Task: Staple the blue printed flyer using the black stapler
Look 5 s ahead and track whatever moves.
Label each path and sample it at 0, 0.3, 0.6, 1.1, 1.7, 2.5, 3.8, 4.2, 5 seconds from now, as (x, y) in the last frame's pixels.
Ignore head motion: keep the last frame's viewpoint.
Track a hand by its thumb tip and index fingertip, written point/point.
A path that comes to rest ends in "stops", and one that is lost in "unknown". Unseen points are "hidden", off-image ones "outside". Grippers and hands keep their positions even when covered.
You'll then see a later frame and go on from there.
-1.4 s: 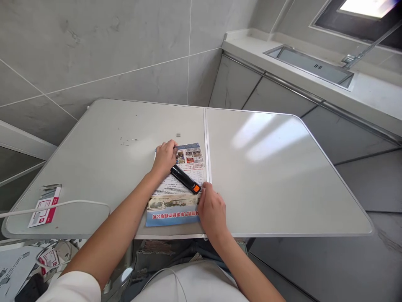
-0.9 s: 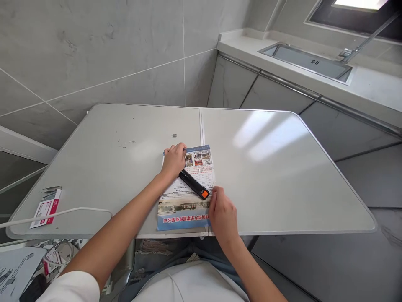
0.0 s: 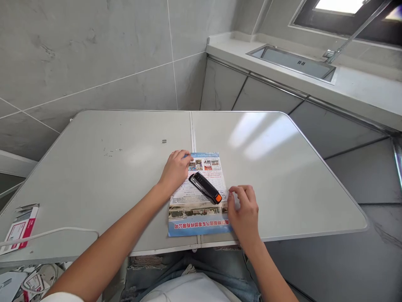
black stapler: (205, 188) (206, 188) (208, 188) (209, 187) (210, 187) (215, 189) (212, 198) (206, 197) (210, 198)
left hand: (189, 161)/(195, 162) (189, 174)/(195, 166) (188, 174)/(194, 165) (194, 193)/(196, 181) (195, 193)/(193, 187) (173, 152)/(190, 160) (175, 162)/(174, 162) (182, 162)/(187, 158) (188, 168)/(194, 164)
right hand: (232, 194)/(227, 192) (207, 199)/(209, 186) (217, 192)/(214, 184) (236, 186)/(229, 187) (233, 183)/(228, 195) (222, 194)/(218, 186) (209, 200)/(212, 192) (211, 184)/(211, 181) (187, 171)/(184, 175)

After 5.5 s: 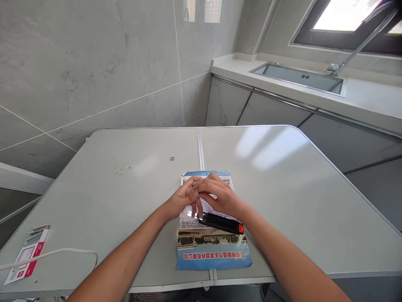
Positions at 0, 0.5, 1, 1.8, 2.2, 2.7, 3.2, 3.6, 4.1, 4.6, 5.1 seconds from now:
blue printed flyer: (210, 220) (210, 220) (210, 220) (210, 220) (210, 220) (210, 220) (210, 220) (210, 220) (210, 220) (206, 205) (204, 197)
black stapler: (221, 223) (221, 223) (221, 223) (221, 223) (221, 223) (221, 223) (221, 223) (221, 223) (220, 214) (215, 206) (213, 197)
small strip of staples: (193, 185) (200, 188) (218, 176) (238, 164) (235, 161) (232, 156) stops
left hand: (198, 191)/(207, 182) (198, 192)/(208, 180) (200, 196)/(209, 178) (173, 169)/(176, 165) (173, 170)/(176, 164) (181, 172)/(184, 174) (193, 184)/(197, 184) (196, 189)/(198, 191) (189, 186)/(195, 191) (189, 183)/(195, 187) (193, 186)/(196, 185)
right hand: (200, 193)/(197, 196) (203, 192)/(200, 194) (206, 189)/(201, 195) (233, 163)/(230, 165) (234, 163)/(230, 157) (234, 163)/(229, 155) (230, 162)/(227, 163) (218, 213)/(211, 198) (217, 218)/(223, 210) (212, 213)/(215, 208) (209, 205)/(210, 201)

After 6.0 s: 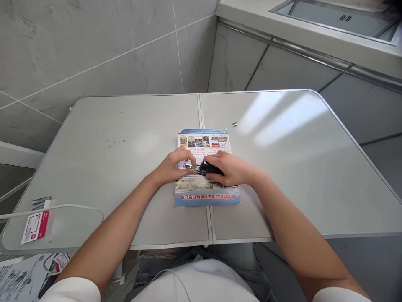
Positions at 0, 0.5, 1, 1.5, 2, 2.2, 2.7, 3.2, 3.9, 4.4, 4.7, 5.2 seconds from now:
left hand: (198, 172)/(194, 167) (198, 172)/(196, 164) (198, 173)/(195, 165) (198, 174)/(195, 165) (198, 172)/(194, 164) (196, 172)/(194, 165) (194, 170)/(192, 160) (190, 164)/(187, 153) (192, 169)/(192, 158) (193, 167)/(192, 161) (195, 168)/(193, 160) (196, 169)/(194, 163)
right hand: (209, 176)/(213, 172) (209, 176)/(213, 173) (209, 176)/(213, 173) (209, 176)/(213, 173) (208, 176)/(214, 171) (210, 175)/(213, 172) (215, 173)/(223, 169) (218, 169)/(231, 164) (217, 172)/(228, 167) (217, 172)/(222, 170) stops

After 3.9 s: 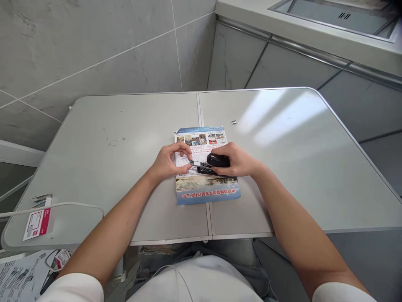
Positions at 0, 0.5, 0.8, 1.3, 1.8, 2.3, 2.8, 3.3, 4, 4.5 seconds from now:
black stapler: (217, 164) (215, 164) (215, 164) (213, 165) (212, 166) (212, 166) (212, 168) (229, 149) (244, 150) (240, 151)
left hand: (191, 166)/(191, 155) (193, 164)/(192, 158) (194, 165)/(192, 157) (195, 166)/(193, 160) (198, 168)/(197, 161) (200, 168)/(194, 162) (200, 170)/(194, 166) (202, 168)/(202, 162) (201, 168)/(205, 161) (202, 171)/(207, 163)
right hand: (216, 168)/(226, 164) (216, 169)/(221, 166) (216, 169)/(221, 167) (214, 171)/(219, 167) (213, 172)/(217, 169) (213, 172)/(217, 169) (213, 173)/(218, 171) (229, 155)/(238, 153) (239, 156)/(237, 156) (231, 157)/(226, 153)

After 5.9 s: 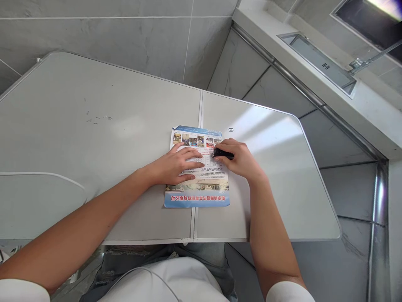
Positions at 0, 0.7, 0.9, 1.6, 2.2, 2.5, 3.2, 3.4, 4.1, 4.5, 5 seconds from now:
blue printed flyer: (197, 167) (197, 167) (197, 167) (197, 167) (199, 172) (200, 174) (231, 177) stops
black stapler: (225, 154) (223, 154) (223, 155) (231, 153) (207, 152) (201, 161) (232, 164) (234, 164) (237, 166) stops
left hand: (194, 176)/(205, 169) (194, 176)/(206, 170) (194, 176)/(205, 169) (194, 176)/(204, 168) (185, 143)/(189, 140) (187, 144)/(189, 144) (188, 147)/(189, 151) stops
right hand: (216, 157)/(211, 153) (215, 157)/(210, 154) (216, 157)/(210, 155) (232, 158)/(229, 154) (207, 158)/(210, 156) (203, 169)/(204, 166) (234, 174)/(237, 170) (234, 174)/(239, 170) (262, 136)/(267, 154) (247, 142)/(250, 153) (248, 142)/(251, 153)

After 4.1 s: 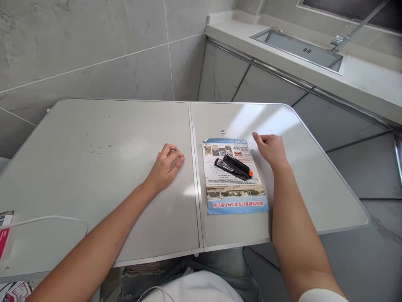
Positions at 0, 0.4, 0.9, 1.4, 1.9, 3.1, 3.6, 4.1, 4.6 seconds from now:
small strip of staples: (223, 132) (223, 132) (223, 132) (223, 132) (223, 132) (223, 132) (224, 131) (154, 127) (155, 127)
left hand: (182, 158)/(184, 162) (182, 158)/(185, 162) (183, 158)/(184, 162) (182, 159)/(185, 163) (182, 159)/(184, 163) (192, 143)/(194, 144) (221, 133)/(224, 136) (152, 127)/(156, 127) (202, 146)/(200, 141)
right hand: (253, 133)/(262, 149) (241, 140)/(247, 151) (242, 141)/(248, 150) (242, 140)/(248, 151) (242, 141)/(248, 151) (239, 139)/(240, 149) (239, 139)/(240, 148) (238, 140)/(240, 149) (240, 144)/(242, 151)

